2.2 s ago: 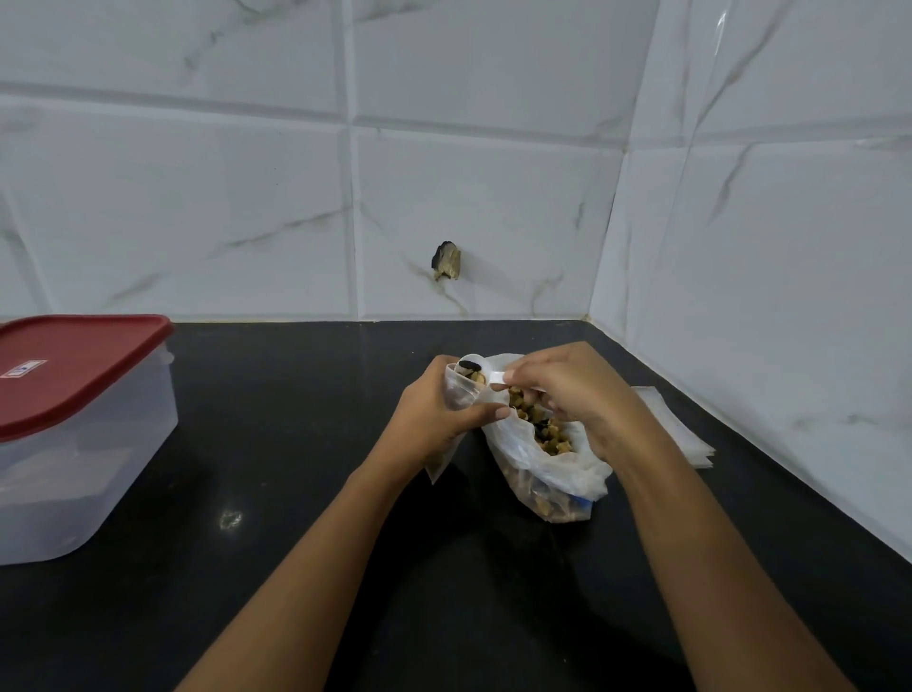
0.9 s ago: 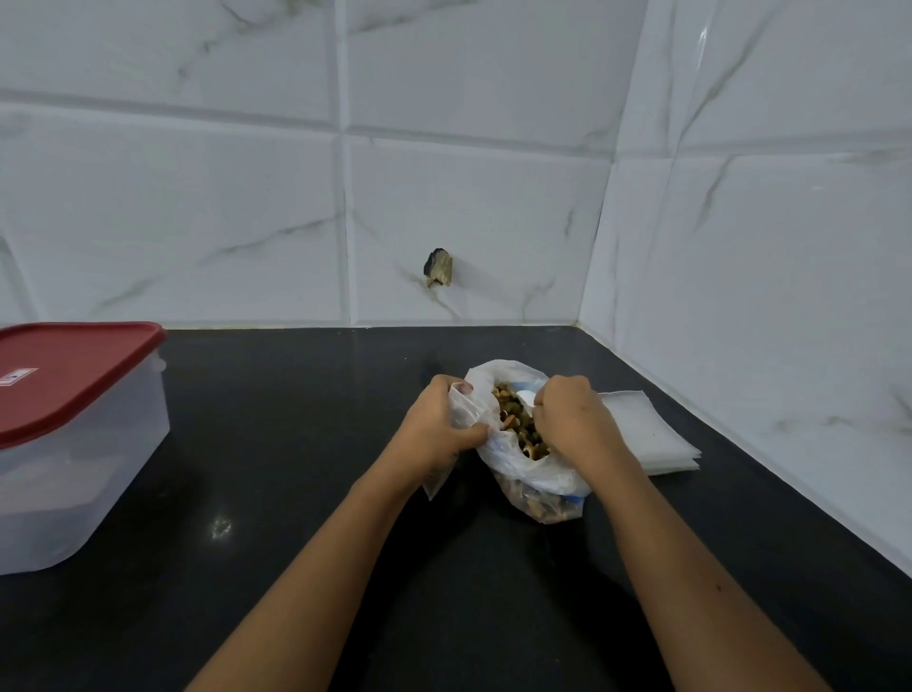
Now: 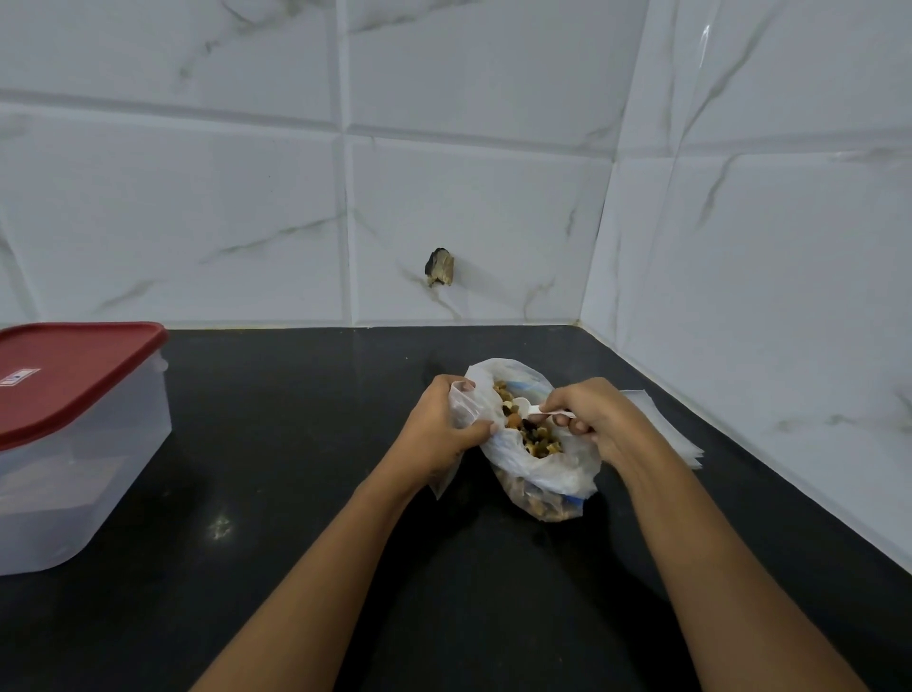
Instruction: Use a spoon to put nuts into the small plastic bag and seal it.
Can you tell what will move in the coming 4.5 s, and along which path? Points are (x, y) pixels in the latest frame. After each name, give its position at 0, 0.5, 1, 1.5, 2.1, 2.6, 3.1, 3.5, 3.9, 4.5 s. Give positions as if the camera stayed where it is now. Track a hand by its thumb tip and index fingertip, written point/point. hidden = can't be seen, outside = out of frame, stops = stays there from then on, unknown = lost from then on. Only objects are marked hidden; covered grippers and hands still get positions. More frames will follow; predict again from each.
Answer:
white plastic spoon: (539, 412) (551, 399) (518, 365) (475, 371) (526, 402) hidden hidden hidden hidden hidden
small clear zip bag: (462, 421) (458, 413) (457, 409) (455, 403) (446, 408) (444, 403) (448, 419) stops
left hand: (495, 419)/(473, 377) (501, 407)/(470, 371) (502, 409)/(473, 371) (495, 396)/(464, 362) (492, 394)/(453, 359) (486, 404)/(440, 354) (438, 374)/(445, 378) (435, 378)/(443, 384) (446, 376)/(446, 370) (457, 382)/(459, 383)
right hand: (545, 409)/(538, 419) (564, 402)/(546, 412) (528, 367)/(512, 375) (500, 367)/(477, 356) (538, 404)/(546, 403) (458, 391)/(459, 383) (488, 379)/(490, 360) (484, 383)/(495, 354) (481, 378)/(482, 360) (476, 377)/(478, 382)

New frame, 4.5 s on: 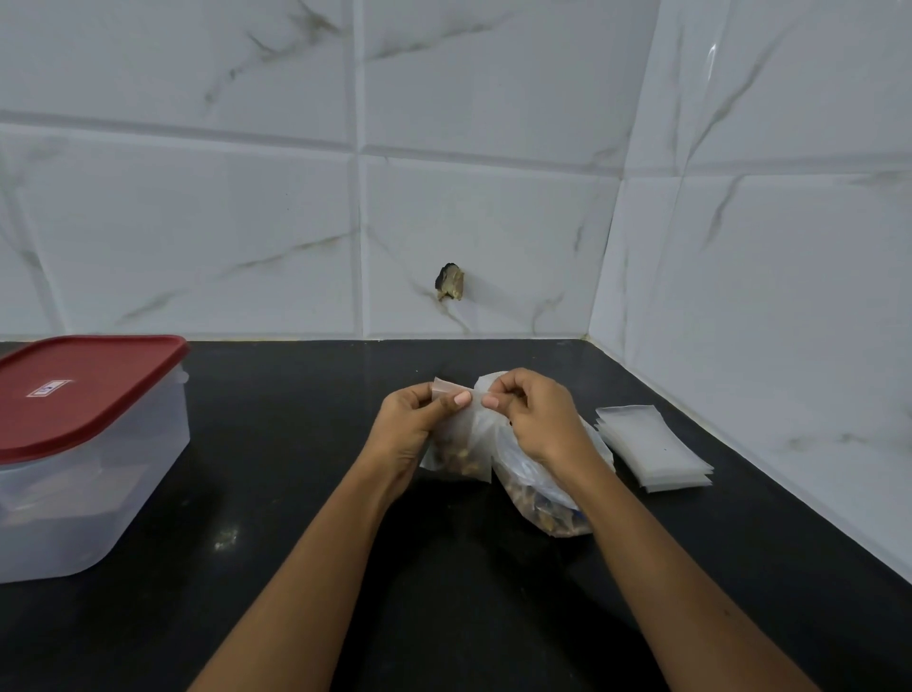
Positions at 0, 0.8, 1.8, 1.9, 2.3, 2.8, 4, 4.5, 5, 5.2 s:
small clear zip bag: (460, 434) (463, 431) (448, 424) (443, 424) (374, 407) (283, 418) (278, 425) stops
small clear zip bag: hidden hidden hidden hidden hidden hidden hidden hidden (670, 442) (665, 419)
left hand: (467, 396)/(470, 397) (469, 394)/(468, 396) (425, 385)/(425, 396) (418, 383)/(422, 395) (332, 364)/(338, 367) (241, 386)/(249, 384) (509, 358)/(492, 346) (641, 426)/(626, 413) (641, 426)/(629, 419) (635, 404)/(624, 389)
right hand: (486, 391)/(488, 396) (488, 396)/(487, 400) (489, 391)/(483, 391) (483, 386)/(477, 386) (411, 366)/(415, 355) (321, 393)/(317, 387) (562, 321)/(544, 305) (692, 409)/(676, 392) (695, 419)/(680, 402) (701, 407)/(683, 390)

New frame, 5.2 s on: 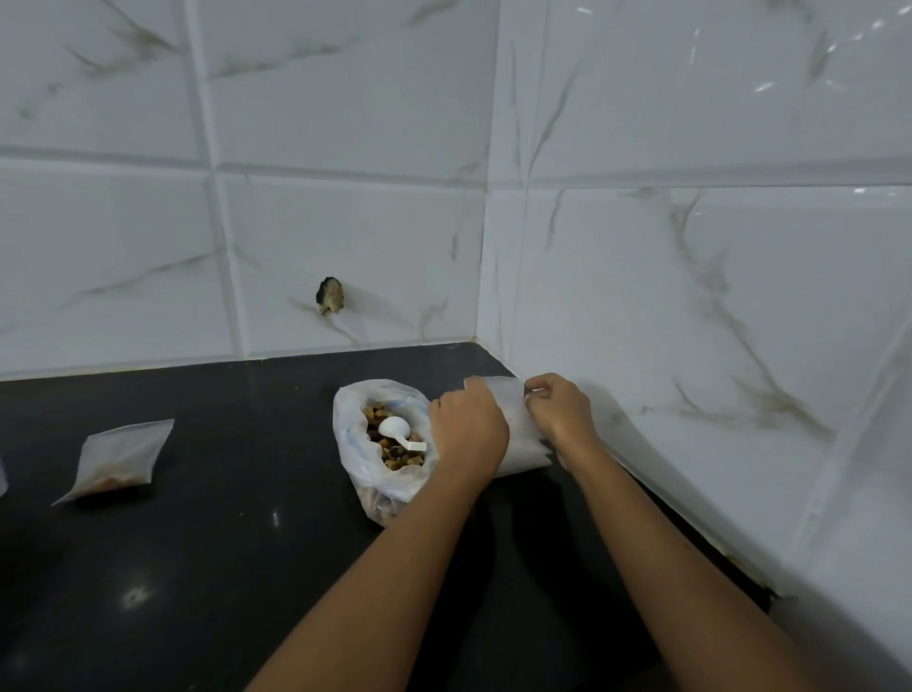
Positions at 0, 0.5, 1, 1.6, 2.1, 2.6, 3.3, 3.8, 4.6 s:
white plastic spoon: (400, 435) (400, 435) hidden hidden (391, 433) (398, 425) (397, 422) (400, 431) (405, 391)
small clear zip bag: (510, 410) (325, 392) (301, 421) (307, 430) (305, 442) (314, 439) (323, 443) (323, 458) (307, 452)
left hand: (479, 399)/(474, 386) (286, 370)/(300, 349) (342, 459)/(306, 372) (343, 450)/(324, 415) (342, 440)/(328, 403) (349, 429)/(340, 389) (350, 435)/(339, 401) (352, 433)/(346, 406) (345, 438)/(330, 395)
right hand: (539, 395)/(529, 381) (357, 360)/(365, 347) (312, 396)/(313, 408) (313, 376)/(306, 404) (407, 436)/(409, 436) (414, 420)/(423, 431) (410, 417)/(406, 421) (402, 418)/(400, 431) (425, 390)/(421, 400)

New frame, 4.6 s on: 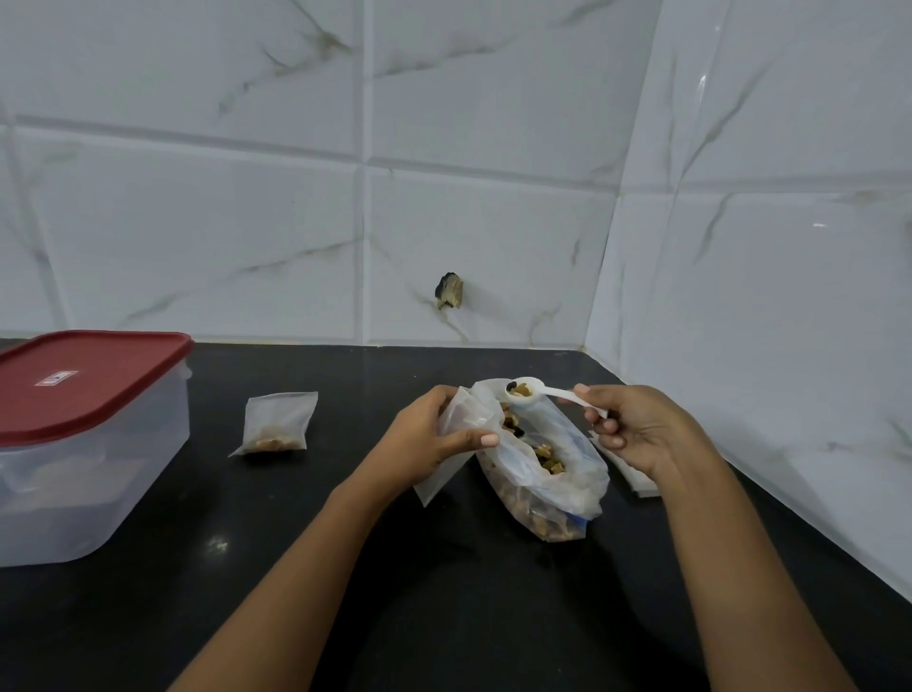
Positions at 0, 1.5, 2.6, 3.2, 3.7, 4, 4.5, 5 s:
white plastic spoon: (550, 392) (545, 434) (560, 425) (541, 395) (505, 413) (495, 413) (509, 384) (528, 429)
small clear zip bag: (455, 441) (465, 443) (464, 443) (462, 449) (461, 452) (461, 451) (463, 451) (454, 461)
left hand: (498, 432)/(475, 387) (503, 428)/(476, 389) (510, 433)/(473, 390) (511, 436)/(488, 398) (512, 438)/(488, 402) (511, 438)/(483, 396) (510, 432)/(478, 395) (498, 445)/(469, 403)
right hand: (573, 394)/(570, 404) (555, 425)/(546, 424) (593, 426)/(580, 427) (566, 390)/(559, 398) (526, 396)/(514, 407) (515, 398)/(501, 403) (546, 376)/(531, 376) (543, 411)/(533, 414)

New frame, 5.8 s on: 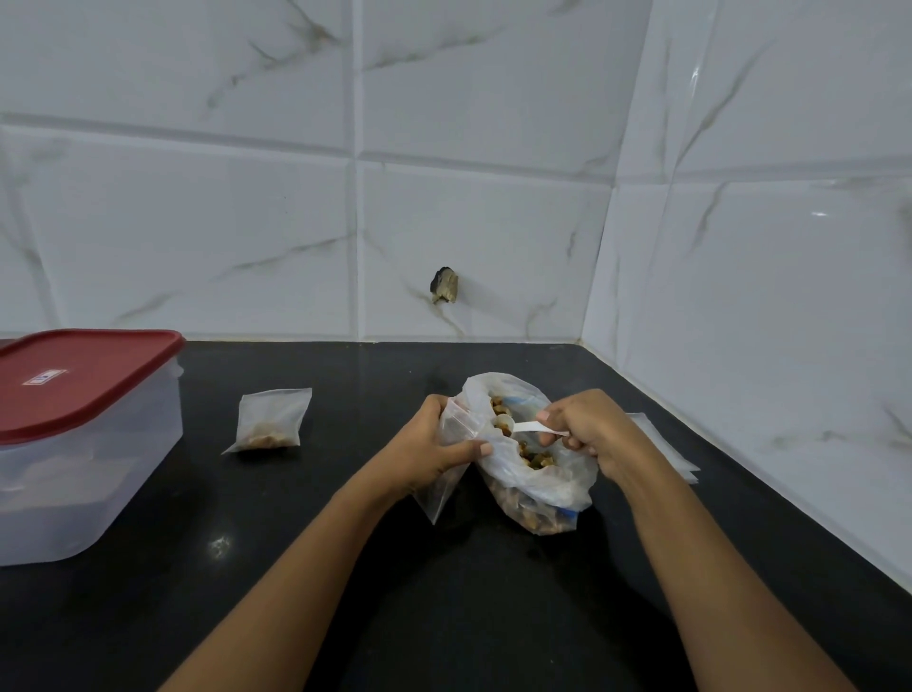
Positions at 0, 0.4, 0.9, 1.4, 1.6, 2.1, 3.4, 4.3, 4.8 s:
white plastic spoon: (527, 427) (543, 417) (536, 386) (499, 394) (489, 401) (478, 399) hidden (531, 445) (531, 445)
small clear zip bag: (449, 457) (451, 453) (452, 446) (453, 447) (452, 447) (451, 445) (394, 426) (371, 436) (368, 433)
left hand: (493, 440)/(468, 400) (496, 433)/(467, 392) (499, 433)/(473, 390) (501, 433)/(469, 391) (499, 432)/(466, 391) (496, 425)/(458, 385) (427, 396)/(390, 365) (363, 392)/(365, 396) (360, 395)/(363, 396)
right hand: (544, 417)/(535, 426) (569, 418)/(559, 422) (559, 385)/(552, 392) (523, 389)/(513, 393) (512, 385)/(498, 392) (505, 394)/(491, 384) (411, 388)/(411, 387) (407, 392)/(411, 374) (391, 393)/(398, 369)

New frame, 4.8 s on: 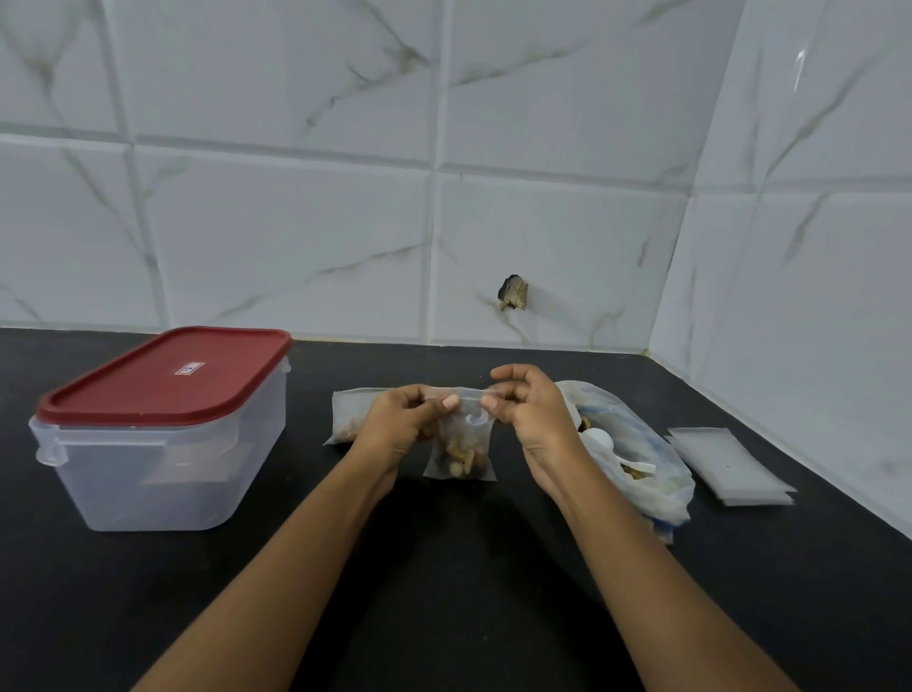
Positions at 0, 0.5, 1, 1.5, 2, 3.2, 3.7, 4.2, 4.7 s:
small clear zip bag: (462, 434) (466, 434) (467, 435) (448, 423) (365, 412) (353, 428) stops
small clear zip bag: hidden hidden hidden hidden hidden hidden hidden (737, 453) (695, 389)
left hand: (453, 397)/(455, 398) (450, 393)/(448, 400) (456, 402)/(458, 404) (430, 397)/(419, 412) (340, 402)/(320, 397) (508, 363)/(477, 321) (718, 418)/(688, 372) (734, 451)/(693, 409) (655, 378)/(647, 343)
right hand: (480, 397)/(490, 374) (469, 399)/(476, 377) (474, 401)/(483, 386) (463, 398)/(460, 416) (392, 393)/(381, 410) (566, 352)/(570, 320) (755, 407)/(748, 388) (764, 456)/(750, 435) (724, 396)/(721, 370)

